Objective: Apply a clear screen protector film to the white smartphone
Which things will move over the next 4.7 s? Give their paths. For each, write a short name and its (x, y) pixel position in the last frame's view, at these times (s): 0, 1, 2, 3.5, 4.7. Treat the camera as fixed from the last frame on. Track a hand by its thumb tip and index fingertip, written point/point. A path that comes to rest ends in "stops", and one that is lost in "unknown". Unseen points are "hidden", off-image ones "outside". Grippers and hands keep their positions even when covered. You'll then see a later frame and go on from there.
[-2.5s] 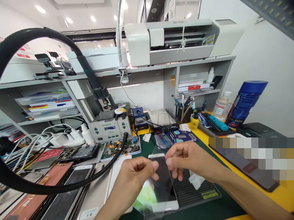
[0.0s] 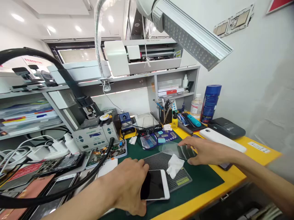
white smartphone: (149, 185) (144, 188) stops
white cleaning wipe: (175, 166) (175, 166) (160, 157) (160, 211) (149, 192)
left hand: (143, 207)/(143, 181) (132, 211)/(134, 176) (132, 203)/(134, 173) (125, 213)/(127, 190) (124, 213)/(126, 192)
right hand: (190, 161)/(180, 146) (176, 166)/(171, 166) (161, 156)/(157, 155) (172, 208)/(157, 204) (155, 192)/(151, 198)

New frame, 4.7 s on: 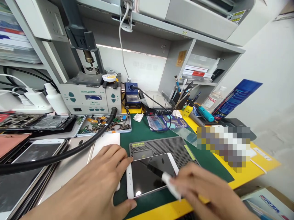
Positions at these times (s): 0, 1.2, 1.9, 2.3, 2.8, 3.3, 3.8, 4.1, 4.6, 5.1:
white cleaning wipe: (171, 185) (157, 213) (164, 161) (166, 160) (170, 159) (177, 184) (165, 174) (173, 175) (171, 165) (164, 184)
left hand: (130, 197)/(131, 173) (122, 199)/(129, 171) (128, 202)/(128, 176) (126, 198)/(126, 179) (129, 197)/(126, 178) (129, 197)/(127, 178) (129, 196)/(126, 178) (131, 197)/(127, 178) (130, 196)/(130, 172) (129, 197)/(126, 179)
right hand: (179, 187)/(172, 192) (173, 182)/(167, 194) (170, 163)/(163, 167) unknown

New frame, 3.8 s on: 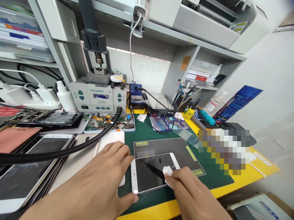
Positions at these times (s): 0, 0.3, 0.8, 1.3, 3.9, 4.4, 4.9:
white cleaning wipe: (168, 172) (176, 173) (174, 164) (167, 181) hidden (172, 161) (142, 161)
left hand: (134, 191)/(131, 174) (136, 192)/(131, 174) (134, 190)/(134, 168) (134, 191)/(131, 175) (126, 200)/(131, 170) (134, 192)/(137, 165) (133, 195)/(135, 168)
right hand: (179, 190)/(163, 179) (183, 179)/(171, 171) (187, 174)/(172, 163) (181, 173)/(171, 174) unknown

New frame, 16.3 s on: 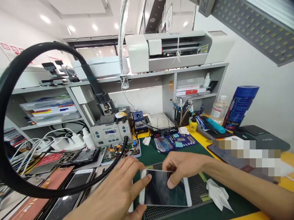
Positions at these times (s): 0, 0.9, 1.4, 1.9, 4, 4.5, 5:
white smartphone: (165, 188) (158, 164) (147, 159) (148, 161) hidden hidden (160, 169)
clear screen protector film: (165, 188) (158, 164) (147, 159) (147, 161) hidden hidden (159, 169)
white cleaning wipe: (219, 195) (219, 195) (219, 195) (200, 181) (164, 145) (160, 146) (153, 146)
left hand: (139, 197)/(152, 177) (162, 156)/(166, 157) (149, 152)/(156, 152) (149, 152)/(156, 153) unknown
right hand: (172, 192)/(170, 183) (158, 160)/(156, 161) (196, 165)/(192, 160) (196, 175)/(199, 180) (166, 146)/(165, 148) (163, 145)/(161, 148) (157, 146)/(153, 148)

